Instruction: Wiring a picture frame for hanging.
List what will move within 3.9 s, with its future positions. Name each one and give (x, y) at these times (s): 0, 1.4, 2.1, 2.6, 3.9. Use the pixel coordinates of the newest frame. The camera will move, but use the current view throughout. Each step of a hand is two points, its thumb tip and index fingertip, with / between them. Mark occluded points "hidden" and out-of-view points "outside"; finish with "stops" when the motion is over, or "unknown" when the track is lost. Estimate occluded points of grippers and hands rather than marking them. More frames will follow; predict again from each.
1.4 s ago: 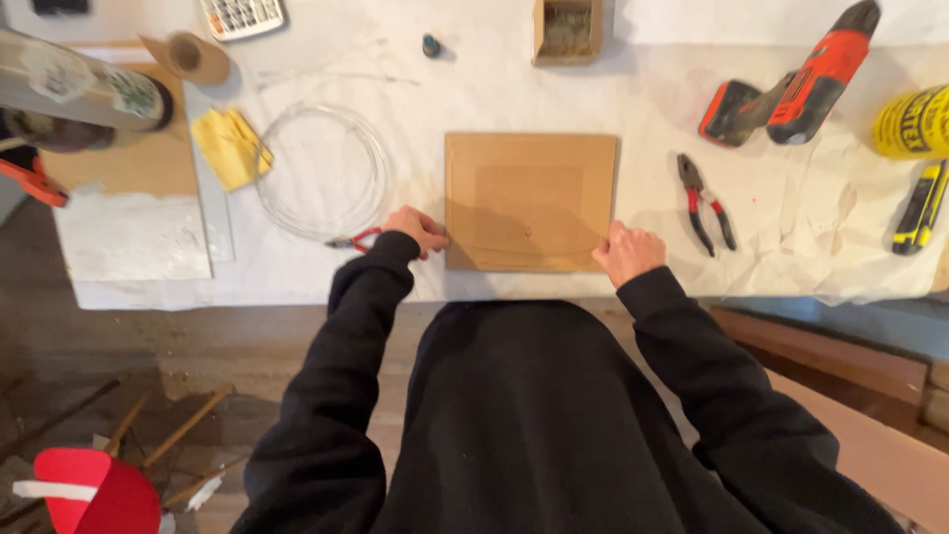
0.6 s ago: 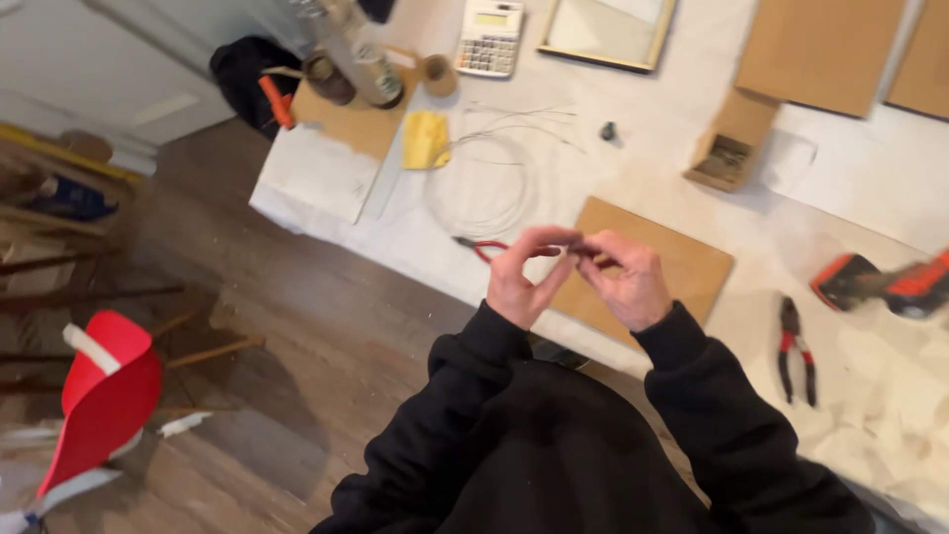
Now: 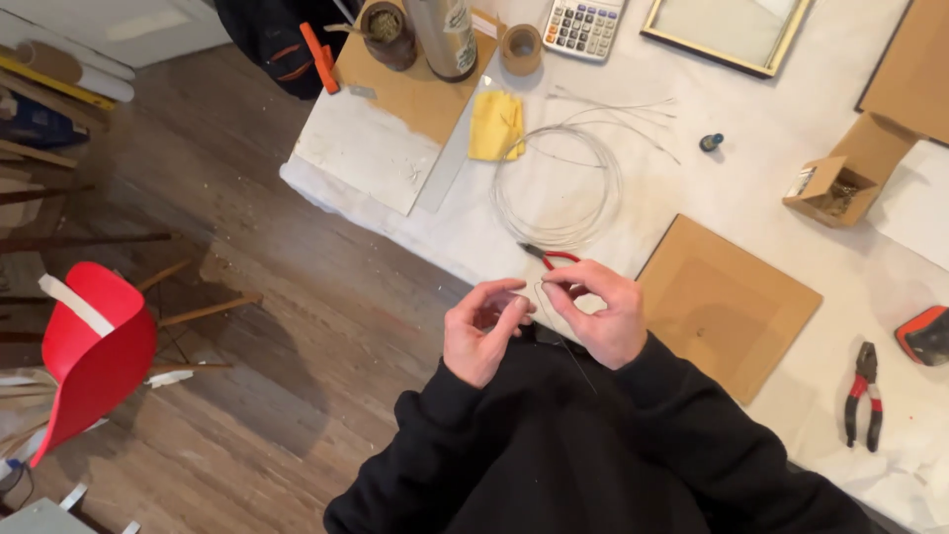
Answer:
short length of thin silver wire: (564, 338) (636, 165) (689, 209) (691, 252) (705, 275)
small red-handled cutting pliers: (546, 257) (683, 278) (631, 363) (674, 298) (706, 297)
left hand: (520, 303)/(523, 285) (577, 225)/(589, 198) (637, 258)/(661, 231) (664, 268)/(687, 243) (670, 286)/(671, 260)
right hand: (550, 286)/(549, 275) (687, 293)/(679, 276) (641, 376)/(628, 374) (684, 312)/(655, 285) (716, 308)/(713, 270)

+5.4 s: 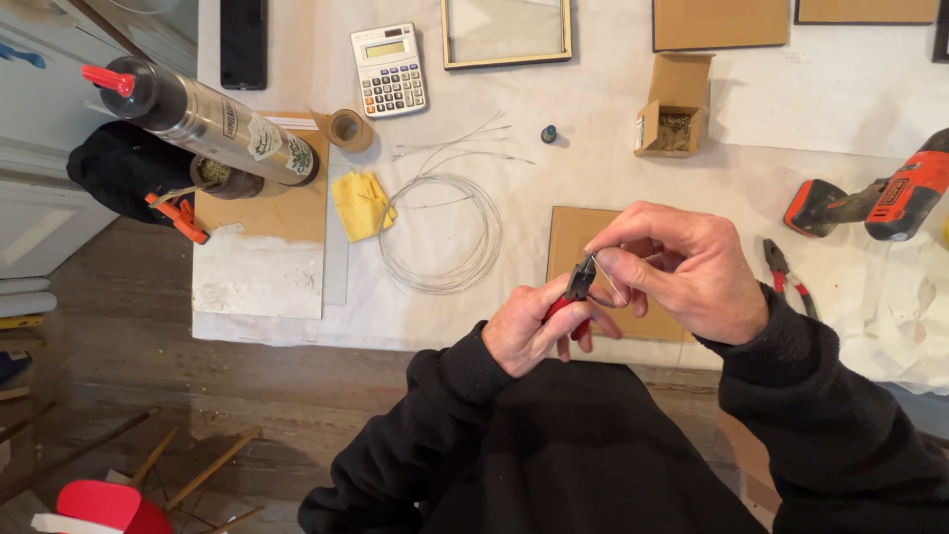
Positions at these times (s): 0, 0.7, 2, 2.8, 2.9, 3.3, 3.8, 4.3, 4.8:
short length of thin silver wire: (630, 274) (657, 250) (694, 336) (673, 300) (673, 303) (673, 299) (665, 310) (682, 304) (678, 309)
small red-handled cutting pliers: (571, 294) (573, 280) (587, 331) (590, 311) (591, 314) (592, 315) (598, 320) stops
left hand: (586, 305)/(613, 302) (587, 288)/(591, 307) (598, 347)/(596, 361) (600, 325)/(589, 338) (600, 331)/(583, 340) (601, 330)/(593, 343) (609, 335)/(598, 347) (613, 338)/(603, 347) (610, 331)/(600, 343)
right hand: (611, 257)/(596, 253) (610, 246)/(598, 247) (664, 218)/(630, 195) (653, 304)/(654, 282) (650, 305)/(646, 295) (649, 319)/(642, 292) (690, 319)/(667, 287) (665, 305)/(644, 306) (668, 323)/(679, 286)

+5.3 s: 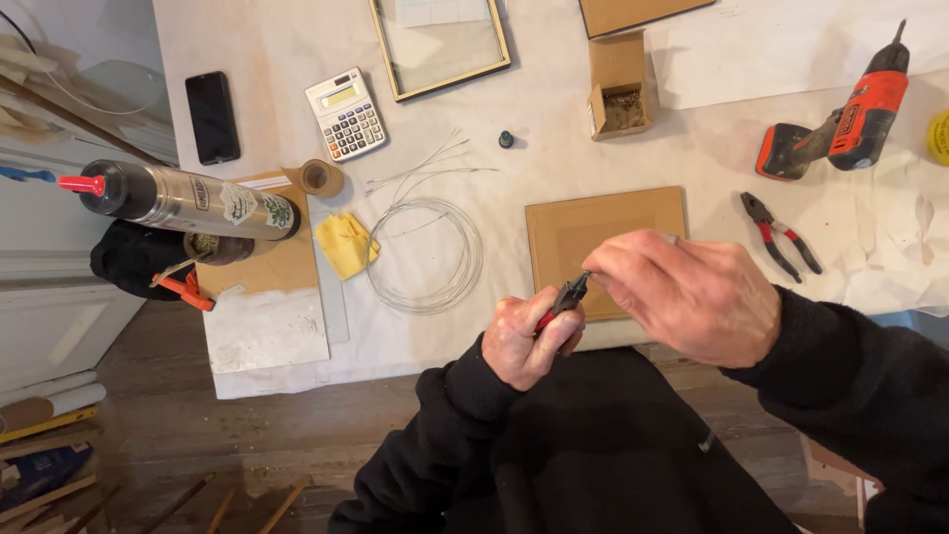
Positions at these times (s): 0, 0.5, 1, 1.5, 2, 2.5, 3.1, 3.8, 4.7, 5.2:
short length of thin silver wire: (623, 277) (643, 276) (737, 364) (720, 336) (719, 374) (691, 322) (696, 301) (654, 273) (702, 318) (648, 271)
small red-handled cutting pliers: (562, 301) (565, 303) (573, 300) (569, 298) (571, 296) (573, 297) (571, 291) (581, 296) (574, 292) (581, 295)
right hand: (611, 281)/(604, 256) (605, 307)/(599, 289) (624, 290)/(615, 260) (609, 258)/(598, 276) (618, 272)/(609, 247) (617, 281)/(615, 299) (615, 278)/(617, 248) (623, 272)/(638, 233) (618, 273)/(601, 278) (625, 275)/(629, 248)

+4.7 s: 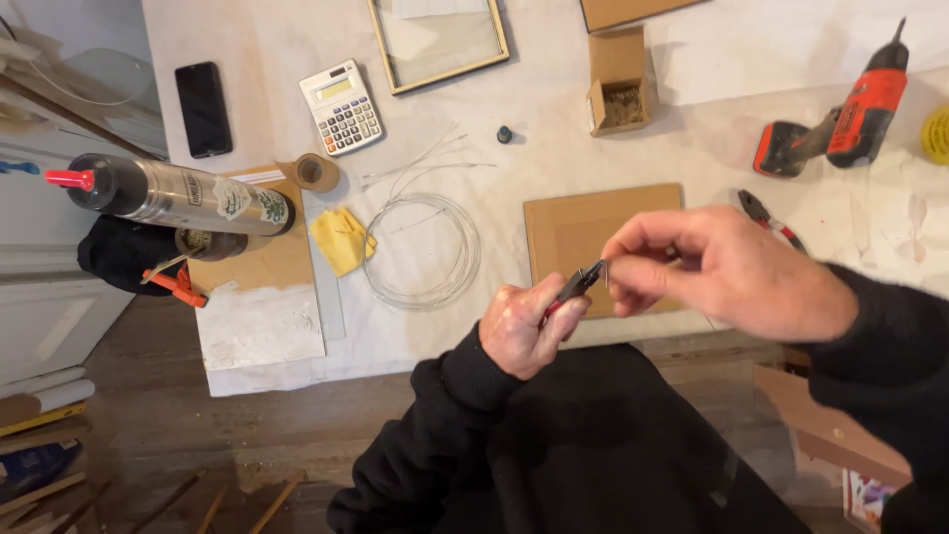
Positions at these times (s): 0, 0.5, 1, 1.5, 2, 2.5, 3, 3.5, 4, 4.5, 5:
short length of thin silver wire: (704, 319) (651, 271) (673, 276) (740, 355) (742, 301) (628, 239) (653, 259) (522, 172) (511, 171) (481, 172) (534, 178)
small red-handled cutting pliers: (574, 291) (582, 294) (580, 286) (578, 283) (576, 282) (590, 286) (589, 301) (571, 268) (561, 266) (566, 280) (567, 319)
left hand: (582, 304)/(571, 310) (593, 308)/(582, 317) (590, 301)/(585, 311) (590, 299)/(580, 310) (551, 263)/(594, 291) (524, 269)/(544, 263) (542, 285)/(550, 275) (536, 252)/(536, 240) (528, 250)/(527, 238) (528, 274)/(522, 244) (533, 317)/(529, 287)
right hand: (621, 273)/(603, 278) (630, 276)/(635, 249) (630, 266)/(632, 224) (623, 266)/(618, 249) (597, 291)/(570, 248) (581, 282)/(570, 283) (580, 313)/(582, 323) (558, 279)/(556, 263) (546, 275)/(556, 267) (546, 286)/(559, 281) (555, 334)/(560, 316)

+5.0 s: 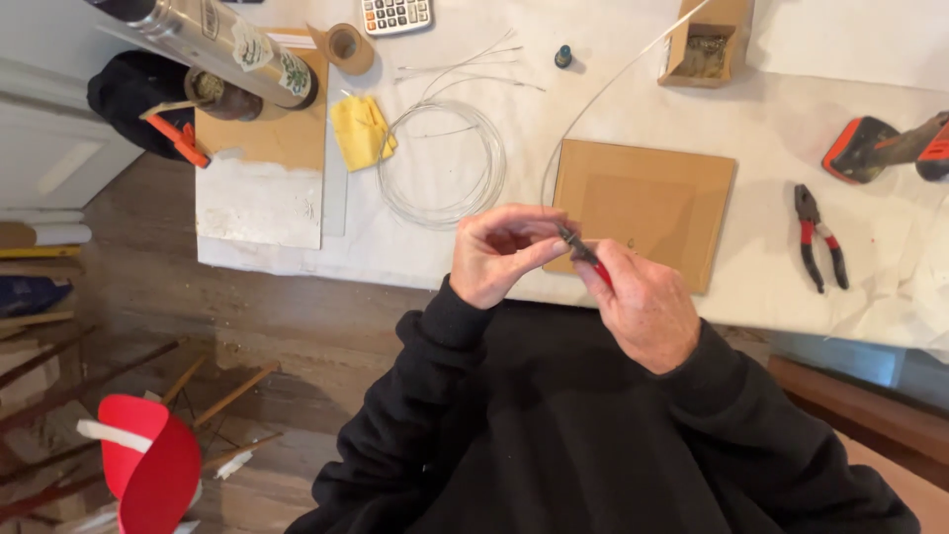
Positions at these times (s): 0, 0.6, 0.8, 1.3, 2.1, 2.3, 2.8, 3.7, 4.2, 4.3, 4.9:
short length of thin silver wire: (601, 92) (342, 190) (309, 218) (257, 240) (253, 230) (287, 198) (599, 266) outside outside outside outside
small red-handled cutting pliers: (589, 260) (437, 285) (382, 286) (304, 254) (354, 226) (420, 261) (443, 230) stops
large red and black pliers: (816, 234) (816, 234) (816, 234) (816, 234) (816, 234) (816, 234) (816, 234) (820, 233) (804, 278) (759, 265) (794, 254)
left hand: (557, 245)/(562, 213) (394, 283)/(389, 264) (330, 287)/(326, 274) (291, 273)/(289, 266) (275, 279)/(270, 272) (292, 258)/(285, 248) (550, 269)/(553, 261) (772, 245)/(767, 239) (883, 237)/(894, 225) (900, 240)/(913, 227) (922, 250)/(939, 231)
right hand: (576, 266)/(587, 249) (418, 301)/(440, 295) (365, 302)/(384, 292) (278, 273)/(280, 266) (333, 237)/(345, 231) (406, 269)/(407, 252) (571, 251)/(569, 236) (820, 264)/(870, 234) (803, 292)/(783, 262) (775, 284)/(758, 277) (804, 247)/(818, 221)

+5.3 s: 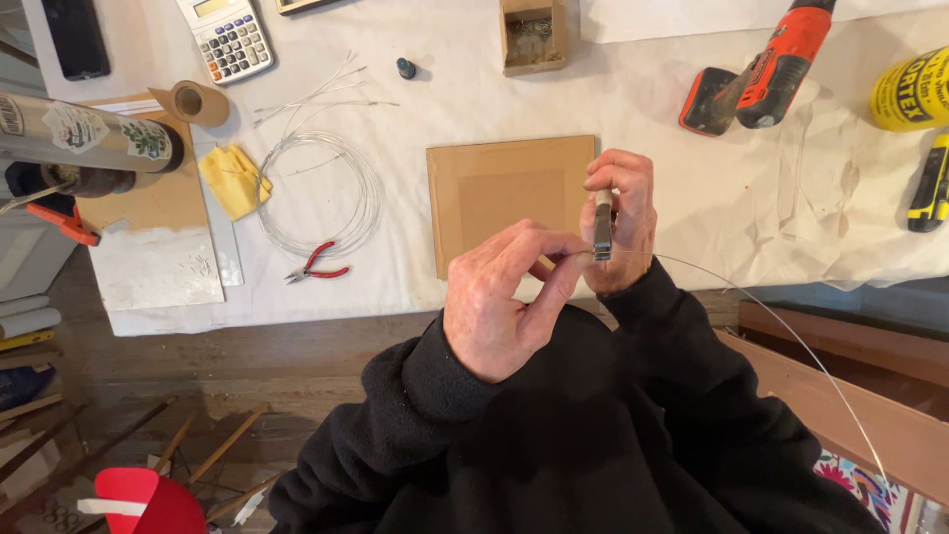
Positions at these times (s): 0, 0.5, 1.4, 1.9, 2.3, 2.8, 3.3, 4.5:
short length of thin silver wire: (774, 316) (784, 328) (753, 286) (783, 328) (805, 332) (742, 295) (752, 287) (569, 206)
large red and black pliers: (603, 225) (604, 230) (608, 241) (614, 241) (616, 242) (613, 244) (611, 249) (685, 242)
left hand: (579, 261)/(575, 248) (578, 266)/(574, 253) (597, 285)/(590, 271) (594, 285)/(588, 272) (598, 284)/(590, 274) (595, 287)/(589, 274) (607, 276)/(599, 273) (462, 232)/(457, 229)
right hand: (600, 198)/(596, 178) (601, 193)/(596, 183) (568, 186)/(587, 198) (580, 182)/(597, 183) (581, 182)/(599, 189) (572, 191)/(593, 193) (575, 191)/(591, 196) (669, 251)/(694, 237)

